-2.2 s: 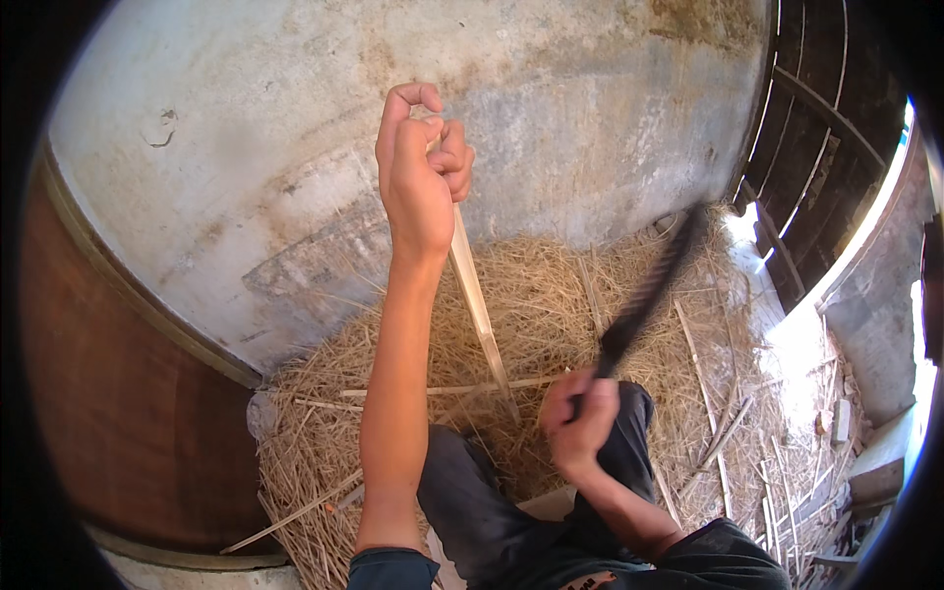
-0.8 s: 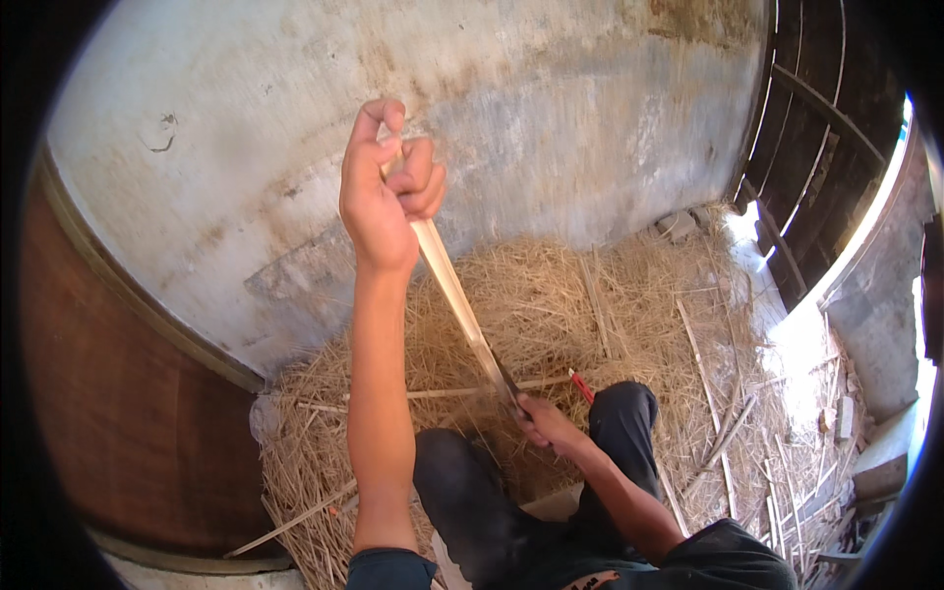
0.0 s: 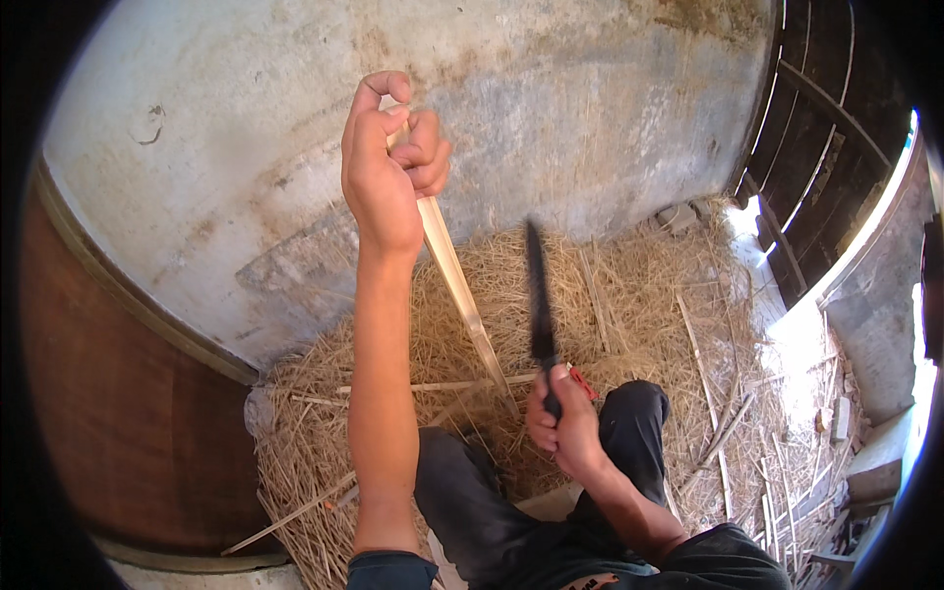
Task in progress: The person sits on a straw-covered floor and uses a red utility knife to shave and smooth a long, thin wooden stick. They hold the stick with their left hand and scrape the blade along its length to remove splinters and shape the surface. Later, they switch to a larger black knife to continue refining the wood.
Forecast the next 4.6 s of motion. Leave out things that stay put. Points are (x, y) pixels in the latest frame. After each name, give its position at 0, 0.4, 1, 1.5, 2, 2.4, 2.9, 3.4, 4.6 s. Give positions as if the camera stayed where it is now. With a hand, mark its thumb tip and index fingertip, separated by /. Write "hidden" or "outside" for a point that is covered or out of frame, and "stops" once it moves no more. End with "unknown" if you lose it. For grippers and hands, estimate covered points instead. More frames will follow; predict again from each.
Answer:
long thin wooden stick: (448, 265) (450, 266) (440, 273) (426, 276) (430, 275) (443, 271) (457, 270) (462, 275) (454, 281)
large black knife: (541, 317) (498, 345) (502, 333) (518, 394) (585, 310) (645, 298) (626, 308) (508, 343) (597, 298)
left hand: (396, 110)/(412, 94) (400, 110)/(414, 94) (380, 116)/(392, 102) (366, 124)/(377, 107) (359, 121)/(377, 108) (378, 116)/(397, 103) (389, 117)/(412, 105) (393, 115)/(414, 105) (391, 121)/(406, 118)
right hand: (564, 367)/(543, 394) (529, 392)/(515, 419) (527, 380)/(513, 410) (528, 418)/(526, 436) (563, 383)/(543, 398) (607, 374)/(578, 392) (591, 381)/(568, 396) (556, 387)/(536, 408) (596, 374)/(564, 395)

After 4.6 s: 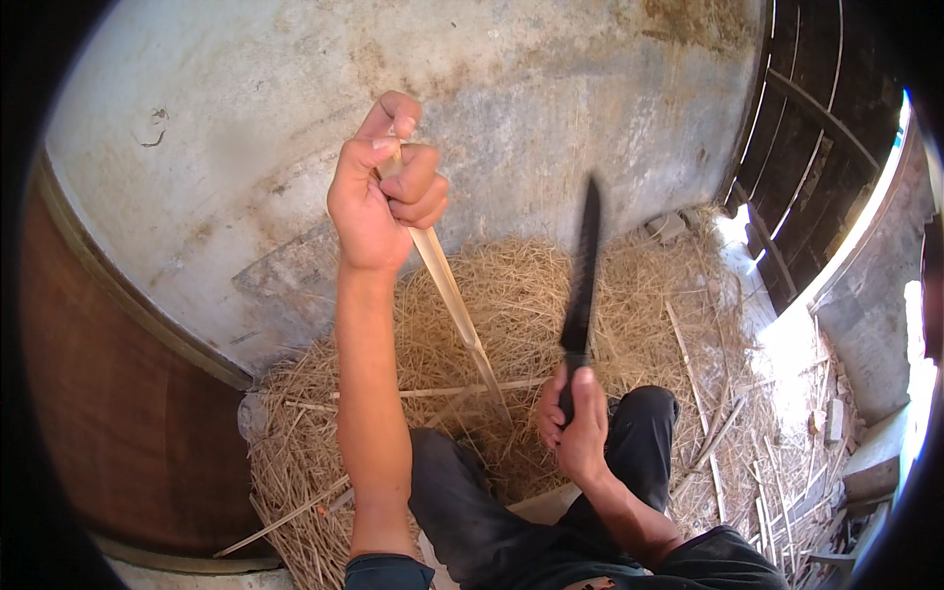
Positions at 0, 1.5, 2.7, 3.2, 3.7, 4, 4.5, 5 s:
long thin wooden stick: (443, 277) hidden (463, 265) (457, 271) (449, 269) (437, 270) (441, 270) (432, 271)
large black knife: (581, 299) (599, 305) (521, 341) (489, 365) (511, 400) (514, 405) (500, 366) (499, 379)
right hand: (581, 372)/(550, 393) (589, 369)/(556, 395) (538, 395)/(520, 416) (502, 398)/(497, 423) (510, 418)/(511, 438) (521, 432)/(515, 452) (523, 399)/(513, 427) (517, 416)/(511, 439)

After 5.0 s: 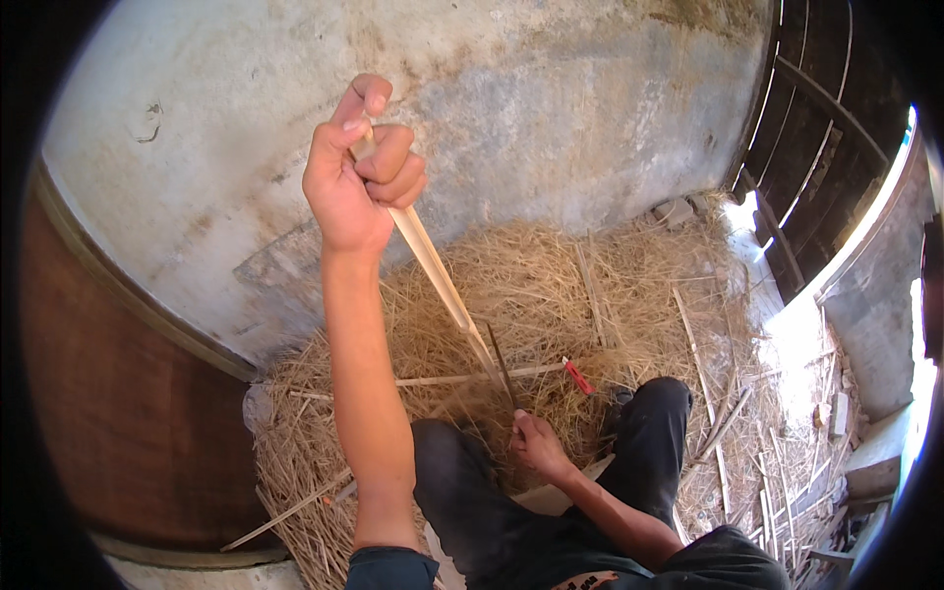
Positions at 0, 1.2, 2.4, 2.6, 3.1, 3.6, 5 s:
long thin wooden stick: (431, 264) (436, 262) (466, 254) (460, 256) (452, 257) stops
large black knife: (503, 370) (540, 354) (601, 292) (506, 339) (495, 340) (490, 333) (500, 337)
left hand: (359, 116)/(379, 109) (376, 108)/(389, 105) (434, 93)/(449, 83) (428, 96)/(441, 85) (415, 104)/(426, 93) (415, 107)/(426, 92) (398, 107)/(416, 91)
right hand: (521, 408)/(516, 431) (552, 398)/(537, 418) (569, 367)/(538, 384) (524, 373)/(507, 398) (517, 385)/(498, 410) (527, 376)/(510, 398) (533, 372)/(517, 401)

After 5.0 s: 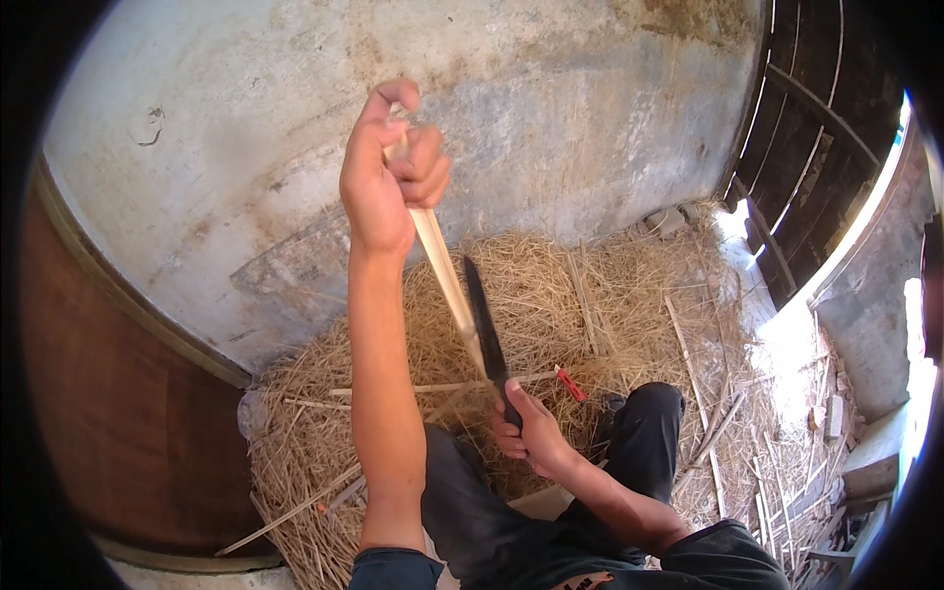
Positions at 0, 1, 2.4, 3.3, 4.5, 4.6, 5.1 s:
long thin wooden stick: (441, 265) hidden (433, 279) (445, 281) (453, 282) (453, 282) (467, 279)
large black knife: (490, 342) (533, 319) (573, 305) (473, 346) (525, 332) (527, 328) (534, 330)
right hand: (522, 376)/(507, 404) (558, 371)/(533, 401) (581, 372)/(554, 394) (492, 387)/(487, 399) (504, 368)/(504, 384) (501, 366)/(504, 383) (504, 361)/(505, 369)

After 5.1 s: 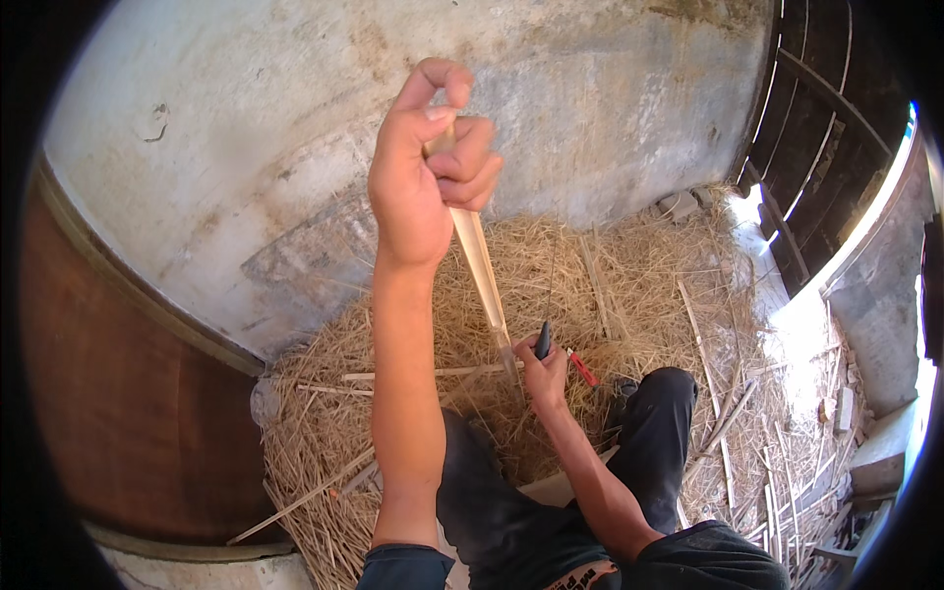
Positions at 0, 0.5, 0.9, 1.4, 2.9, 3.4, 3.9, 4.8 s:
long thin wooden stick: (476, 255) (468, 276) (409, 285) (431, 262) (445, 250) (453, 247) (456, 251) (426, 249)
large black knife: (547, 313) (574, 308) (621, 309) (544, 311) (498, 335) (502, 341) (501, 351) (528, 374)
left hand: (437, 104)/(457, 102) (420, 118)/(443, 115) (315, 146)/(333, 136) (367, 113)/(385, 99) (399, 100)/(414, 86) (419, 97)/(433, 84) (419, 102)/(434, 86) (355, 110)/(377, 86)
right hand: (517, 344)/(518, 352) (555, 351)/(560, 359) (602, 321)/(607, 341) (560, 363)/(545, 385) (524, 381)/(518, 397) (521, 387)/(522, 397) (519, 390)/(521, 394) (531, 407)/(531, 422)

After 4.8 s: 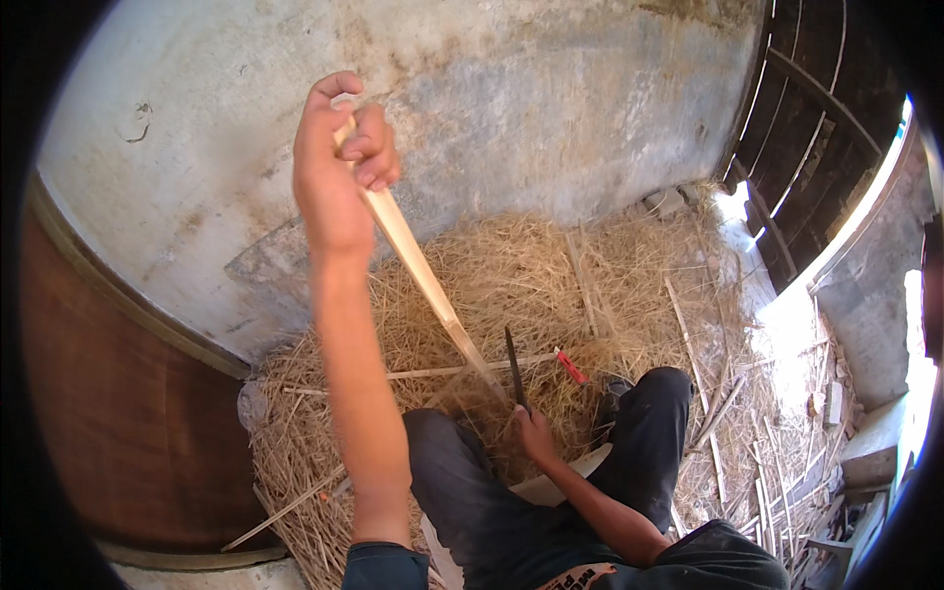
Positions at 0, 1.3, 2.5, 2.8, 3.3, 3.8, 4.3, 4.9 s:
long thin wooden stick: (409, 252) (306, 375) (400, 253) (407, 255) (455, 241) (438, 241) (436, 246) (427, 260)
large black knife: (515, 373) (544, 345) (549, 354) (523, 355) (555, 310) (522, 321) (520, 326) (543, 340)
left hand: (333, 105)/(357, 80) (99, 445)/(147, 437) (377, 216)/(404, 203) (280, 50)/(329, 43) (375, 32)/(396, 76) (353, 50)/(373, 102) (335, 70)/(353, 127) (314, 91)/(327, 150)
right hand: (518, 406)/(518, 421) (553, 409)/(558, 411) (552, 403)/(549, 417) (534, 400)/(524, 414) (559, 363)/(543, 374) (537, 367)/(527, 385) (538, 368)/(531, 386) (555, 386)/(541, 408)

